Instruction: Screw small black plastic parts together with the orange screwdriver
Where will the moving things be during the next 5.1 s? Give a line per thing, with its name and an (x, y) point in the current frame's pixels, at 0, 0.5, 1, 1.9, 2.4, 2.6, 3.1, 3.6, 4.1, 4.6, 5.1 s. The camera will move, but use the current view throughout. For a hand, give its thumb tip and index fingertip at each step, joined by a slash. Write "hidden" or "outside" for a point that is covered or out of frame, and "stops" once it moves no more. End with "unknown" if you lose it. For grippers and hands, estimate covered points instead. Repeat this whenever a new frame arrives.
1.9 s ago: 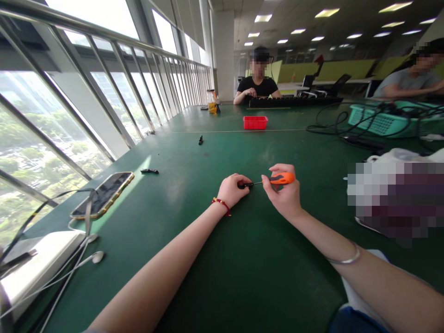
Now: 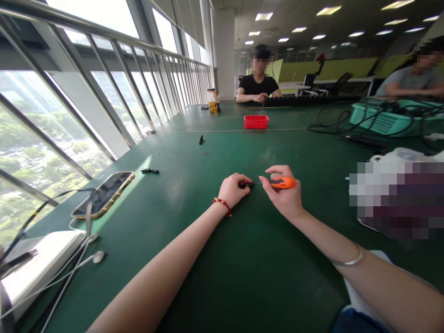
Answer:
orange and black screwdriver: (278, 183) (280, 181) (280, 177) (279, 174) (277, 176) (281, 179) (277, 176) (278, 176) (282, 180) (278, 174) (280, 176)

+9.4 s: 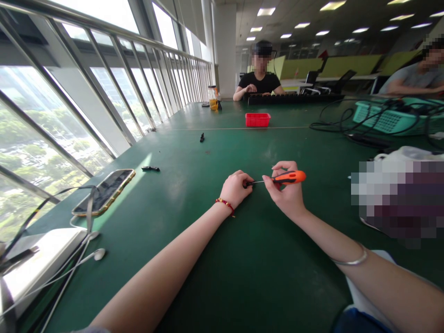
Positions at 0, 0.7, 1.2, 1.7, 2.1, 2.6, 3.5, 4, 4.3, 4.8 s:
right hand: (264, 178)/(274, 173) (265, 177)/(273, 175) (264, 179)/(271, 175) (261, 182)/(264, 187) (263, 181)/(268, 175) (263, 184)/(271, 174) (260, 183)/(268, 177) stops

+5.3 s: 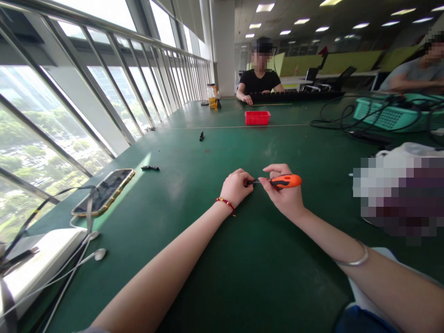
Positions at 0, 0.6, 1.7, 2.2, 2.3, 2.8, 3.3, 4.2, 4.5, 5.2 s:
orange and black screwdriver: (281, 181) (280, 182) (279, 181) (277, 178) (279, 177) (284, 179) (282, 176) (285, 176) (292, 174) (269, 180)
right hand: (261, 181)/(266, 173) (263, 183)/(266, 186) (263, 181)/(269, 171) (264, 182)/(271, 170) (263, 181)/(270, 170) (263, 178)/(270, 171) (263, 178)/(270, 171) (265, 179)/(271, 171) (275, 168)/(273, 168) (260, 184)/(258, 180)

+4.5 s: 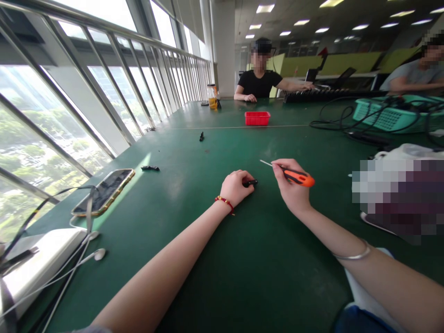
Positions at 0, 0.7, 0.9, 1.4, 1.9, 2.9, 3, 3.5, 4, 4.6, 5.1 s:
orange and black screwdriver: (291, 175) (269, 180) (269, 181) (269, 182) (268, 182) (270, 189) (273, 191) (273, 195) (276, 194) (280, 197) (279, 198)
small black plastic part: (250, 183) (251, 180) (251, 180) (252, 181) (256, 182) (253, 188) (255, 190) (261, 194) (255, 193) (264, 190) (263, 189)
left hand: (250, 187)/(254, 184) (257, 183)/(257, 182) (257, 183)/(257, 182) (257, 183)/(258, 184) (256, 183)/(258, 183) (257, 192)/(257, 191) (259, 193)/(259, 195) (258, 196)/(260, 193) (256, 198)/(258, 194) (259, 192)/(262, 190) (260, 191)/(260, 190)
right hand: (275, 169)/(273, 169) (260, 184)/(258, 180) (260, 185)/(259, 181) (259, 186)/(258, 183) (259, 186)/(258, 183) (260, 193)/(261, 190) (261, 196)/(262, 193) (261, 199)/(263, 196) (264, 196)/(264, 194) (267, 192)/(266, 190) (267, 192)/(265, 189)

